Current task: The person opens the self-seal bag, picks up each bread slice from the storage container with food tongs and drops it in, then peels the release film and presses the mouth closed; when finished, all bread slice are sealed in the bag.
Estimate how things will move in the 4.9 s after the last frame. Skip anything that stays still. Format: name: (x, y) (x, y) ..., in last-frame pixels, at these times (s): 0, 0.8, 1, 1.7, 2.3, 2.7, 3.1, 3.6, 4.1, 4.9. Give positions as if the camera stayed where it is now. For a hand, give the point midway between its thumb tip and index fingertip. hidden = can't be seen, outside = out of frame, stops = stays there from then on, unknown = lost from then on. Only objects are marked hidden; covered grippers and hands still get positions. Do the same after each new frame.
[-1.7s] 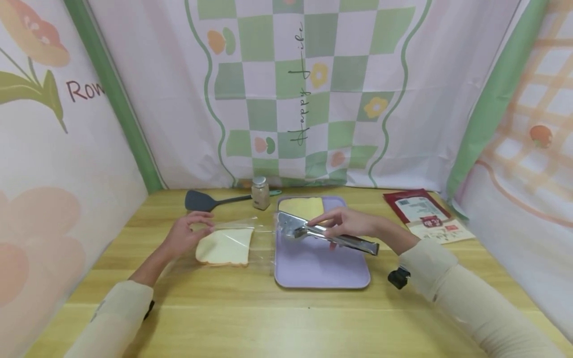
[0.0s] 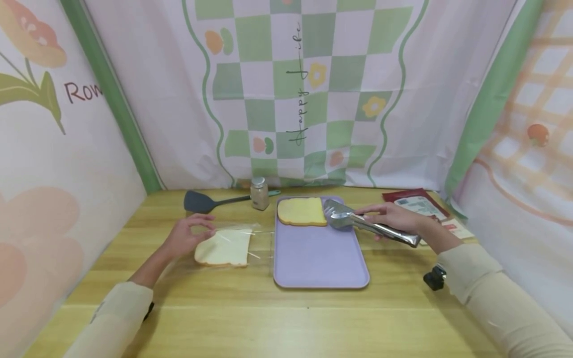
metal food tongs: (370, 226) (364, 226) (360, 224) (354, 223) (357, 229) (362, 232) (362, 241) (365, 260) (356, 265) (347, 264)
yellow bread slice: (302, 211) (302, 211) (302, 211) (301, 210) (302, 210) (304, 212) (299, 218) (294, 232) (285, 241) (279, 238)
right hand: (373, 216) (365, 216) (362, 215) (355, 216) (357, 222) (361, 225) (361, 234) (362, 250) (352, 256) (343, 255)

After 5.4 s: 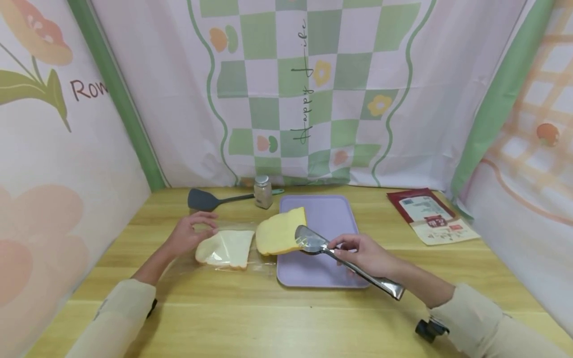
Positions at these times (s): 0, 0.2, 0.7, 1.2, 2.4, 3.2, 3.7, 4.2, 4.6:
metal food tongs: (347, 263) (346, 263) (343, 266) (342, 268) (343, 272) (339, 283) (335, 292) (330, 292) (324, 291)
yellow bread slice: (281, 232) (279, 238) (273, 237) (272, 238) (273, 241) (272, 247) (269, 252) (264, 248) (262, 248)
left hand: (228, 230) (228, 230) (229, 231) (239, 227) (262, 242) (260, 236) stops
right hand: (342, 252) (342, 255) (339, 254) (338, 256) (339, 259) (333, 267) (328, 274) (325, 273) (319, 273)

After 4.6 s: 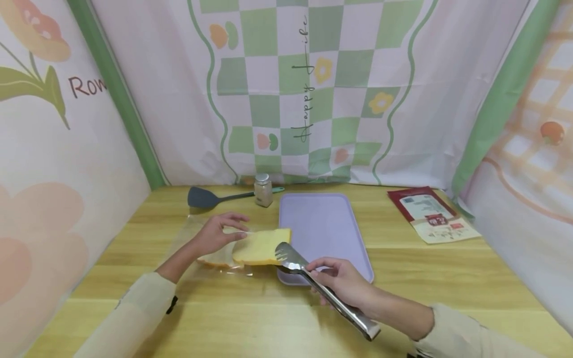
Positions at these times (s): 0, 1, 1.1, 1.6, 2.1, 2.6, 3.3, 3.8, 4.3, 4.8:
metal food tongs: (324, 290) (296, 291) (294, 291) (284, 287) (283, 282) (283, 276) (307, 274) (337, 267) (366, 250) (396, 239)
yellow bread slice: (262, 247) (242, 248) (239, 249) (233, 249) stops
left hand: (259, 234) (259, 233) (258, 232) (259, 232) (259, 231) (256, 229) (255, 225) (255, 220) stops
right hand: (320, 272) (293, 277) (291, 276) (282, 273) (279, 270) (280, 267) (304, 262) (336, 256) (369, 242) (400, 231)

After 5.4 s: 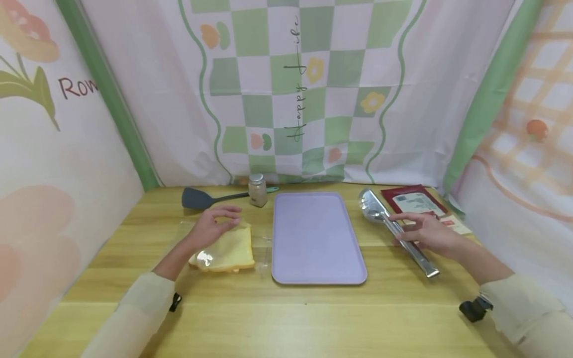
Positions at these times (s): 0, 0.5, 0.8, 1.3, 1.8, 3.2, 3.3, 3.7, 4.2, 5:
metal food tongs: (397, 233) (395, 231) (394, 231) (393, 230) (394, 232) (387, 227) stops
left hand: (250, 221) (252, 222) (252, 223) (252, 226) (253, 230) (244, 277) (244, 280) (250, 279) (253, 285) (247, 281)
right hand: (402, 228) (403, 227) (402, 228) (399, 231) (397, 234) (326, 211) (318, 212) (287, 220) (270, 225) (269, 224)

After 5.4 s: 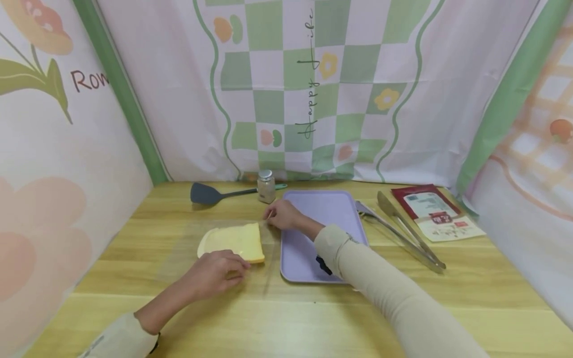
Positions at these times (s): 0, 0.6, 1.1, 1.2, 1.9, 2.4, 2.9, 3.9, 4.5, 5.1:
left hand: (256, 279) (260, 283) (263, 287) (265, 281) (278, 213) (283, 224) stops
right hand: (277, 221) (286, 221) (287, 221) (288, 222) (287, 219) (288, 220) (286, 222) (289, 223) stops

